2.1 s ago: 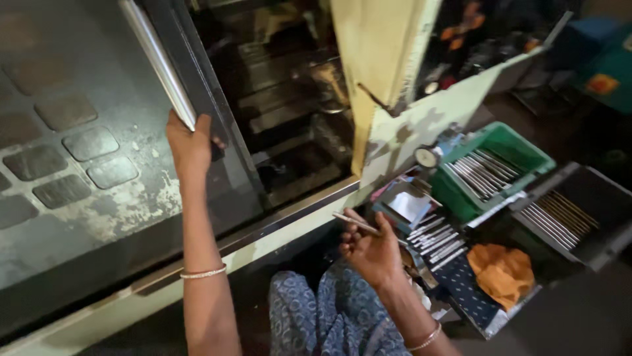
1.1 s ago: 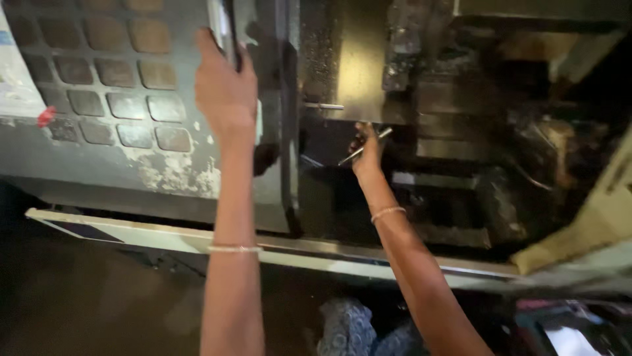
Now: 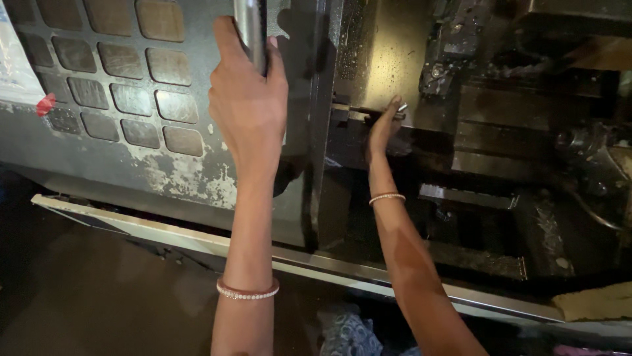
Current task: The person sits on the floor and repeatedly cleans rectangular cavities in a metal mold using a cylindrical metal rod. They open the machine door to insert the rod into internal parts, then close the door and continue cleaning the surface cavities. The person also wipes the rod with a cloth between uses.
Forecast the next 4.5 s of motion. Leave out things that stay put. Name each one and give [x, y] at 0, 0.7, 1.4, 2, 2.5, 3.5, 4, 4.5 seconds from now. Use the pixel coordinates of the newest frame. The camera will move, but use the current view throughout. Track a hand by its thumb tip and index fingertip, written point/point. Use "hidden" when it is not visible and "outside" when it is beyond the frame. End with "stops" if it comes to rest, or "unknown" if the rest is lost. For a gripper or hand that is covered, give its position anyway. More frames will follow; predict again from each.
grey sliding machine door with steel handle: [153, 109] [166, 108] [200, 94] [178, 90] [167, 87] [177, 130] [272, 164] [372, 150]
slim steel rod: [393, 115] [349, 107] [366, 102] [359, 103] [353, 101] [373, 127] hidden hidden
shiny machined steel rod: [351, 110] [377, 119] [383, 113] [380, 113] [366, 121] [425, 268] [487, 308] outside
left hand: [270, 43]/[233, 27] [265, 44]/[223, 15] [277, 43]/[244, 29] [270, 43]/[236, 27] [265, 46]/[236, 27] [282, 127]/[275, 118] [371, 143]/[359, 137] [560, 184]/[526, 153]
right hand: [406, 86]/[396, 92] [367, 99]/[372, 102] [371, 102]/[375, 101] [370, 94]/[374, 97] [367, 77]/[360, 89] [451, 257]/[444, 252] [550, 309]/[535, 313] outside

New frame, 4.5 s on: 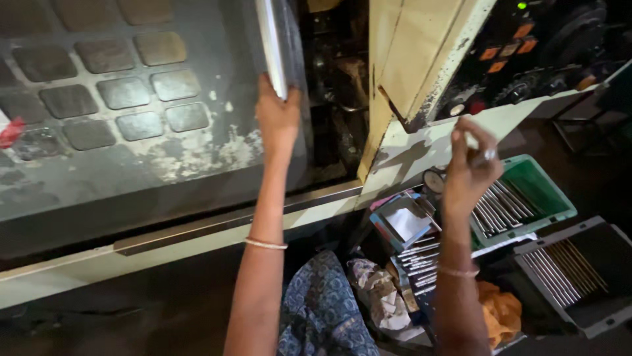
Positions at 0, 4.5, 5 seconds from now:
shiny machined steel rod: [488, 155] [423, 219] [423, 217]
right hand: [452, 133]/[458, 123] [405, 209]/[409, 207] [411, 206]/[415, 201]

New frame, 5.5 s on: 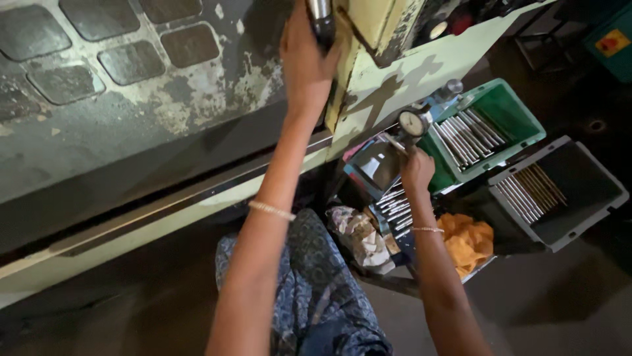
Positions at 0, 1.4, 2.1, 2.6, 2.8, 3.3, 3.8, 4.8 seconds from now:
grey sliding machine door with steel handle: [148, 94] [108, 106] stops
shiny machined steel rod: [399, 146] [316, 204] [334, 215] [343, 209] [334, 204] [334, 218] [349, 202] [325, 211]
slotted metal snap gauge set: hidden [310, 203] [326, 213] [298, 198] [297, 199] [264, 227] [304, 208] [314, 213]
left hand: [339, 40]/[301, 1] [298, 186]/[314, 192] [317, 194]/[326, 203] [283, 181]/[299, 183] [277, 185]/[296, 177] [248, 195]/[267, 212] [288, 200]/[302, 212] [300, 193]/[311, 209]
right hand: [400, 150]/[406, 142] [325, 211]/[323, 198] [328, 229]/[327, 213] [328, 211]/[332, 215] [318, 208]/[320, 214] [328, 212]/[330, 208] [339, 214]/[345, 199] [334, 227]/[330, 213]

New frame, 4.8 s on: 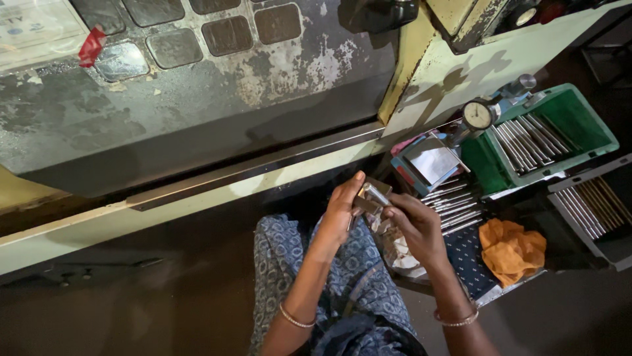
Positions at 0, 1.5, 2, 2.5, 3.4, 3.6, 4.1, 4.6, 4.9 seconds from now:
shiny machined steel rod: [380, 197] [386, 209] [369, 194] [370, 196] [366, 231] [363, 235] [367, 227] [385, 233] [372, 189]
slotted metal snap gauge set: [370, 197] [373, 204] [365, 203] [365, 202] [365, 223] [364, 226] [374, 215] [352, 199] [354, 207]
left hand: [358, 176]/[366, 193] [364, 179]/[371, 190] [357, 177]/[365, 187] [359, 181]/[371, 190] [362, 202]/[368, 204] [362, 204]/[366, 206] [372, 199]/[376, 190] [350, 180]/[353, 192] [339, 183]/[356, 192]
right hand: [389, 212]/[385, 199] [386, 224]/[384, 216] [384, 211]/[387, 194] [378, 214]/[382, 202] [356, 245]/[365, 250] [352, 249]/[357, 254] [355, 236]/[357, 241] [370, 220]/[377, 228] [364, 199]/[371, 204]

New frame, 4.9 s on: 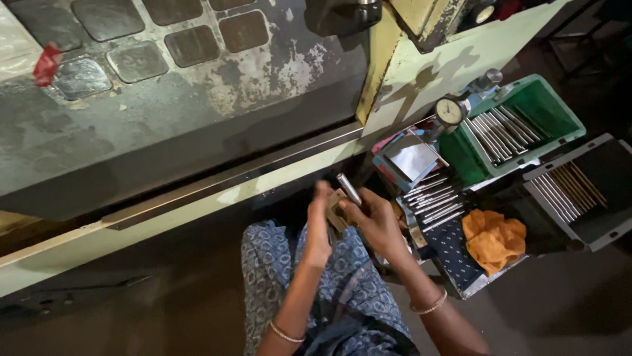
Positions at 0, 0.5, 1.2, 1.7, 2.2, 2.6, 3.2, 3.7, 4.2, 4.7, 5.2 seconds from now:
shiny machined steel rod: [351, 192] [351, 200] [439, 144] [457, 143] [481, 138] hidden hidden hidden hidden hidden hidden
slotted metal snap gauge set: [336, 211] [342, 205] [357, 200] [370, 201] [394, 210] [400, 223] [409, 236] hidden hidden hidden hidden
plain steel rod: hidden hidden hidden hidden hidden hidden [452, 212] [406, 212] [388, 218] [370, 214] [317, 80]
left hand: [319, 188]/[337, 195] [303, 185]/[334, 175] [346, 189]/[351, 185] [361, 188]/[366, 187] [390, 197]/[394, 198] [400, 204]/[403, 210] [403, 218]/[409, 222] [397, 231]/[390, 205] [364, 227]/[378, 216] [318, 209]/[335, 207] [215, 31]/outside
right hand: [344, 202]/[351, 206] [349, 215]/[360, 203] [433, 143]/[442, 143] [455, 147]/[466, 142] [479, 128]/[474, 120] [469, 181]/[467, 186] [448, 211]/[455, 213] [426, 213]/[413, 211] [411, 215]/[394, 221] [385, 204]/[364, 208] [301, 69]/[297, 46]

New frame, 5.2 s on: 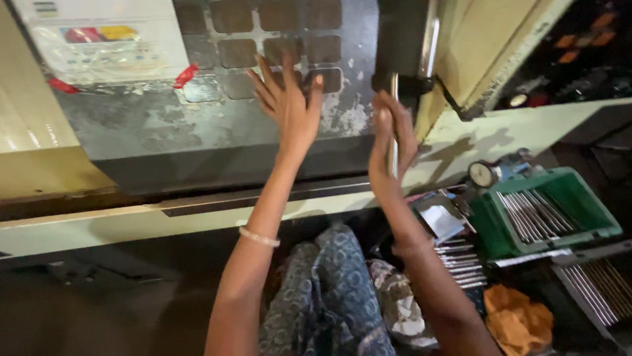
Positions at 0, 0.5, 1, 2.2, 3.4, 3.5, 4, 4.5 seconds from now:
plain steel rod: [394, 126] [346, 76] [349, 83] [354, 99] [362, 91] [366, 95] [348, 99] [354, 110]
left hand: [322, 78]/[291, 51] [320, 71]/[297, 34] [319, 77]/[299, 44] [318, 87]/[294, 56] [317, 85]/[295, 55] [317, 85]/[295, 55] [312, 83]/[293, 54] [310, 83]/[290, 56]
right hand: [385, 115]/[384, 98] [332, 68]/[339, 49] [338, 75]/[343, 58] [349, 91]/[365, 77] [358, 85]/[368, 73] [361, 85]/[374, 75] [343, 90]/[346, 77] [347, 96]/[355, 89]

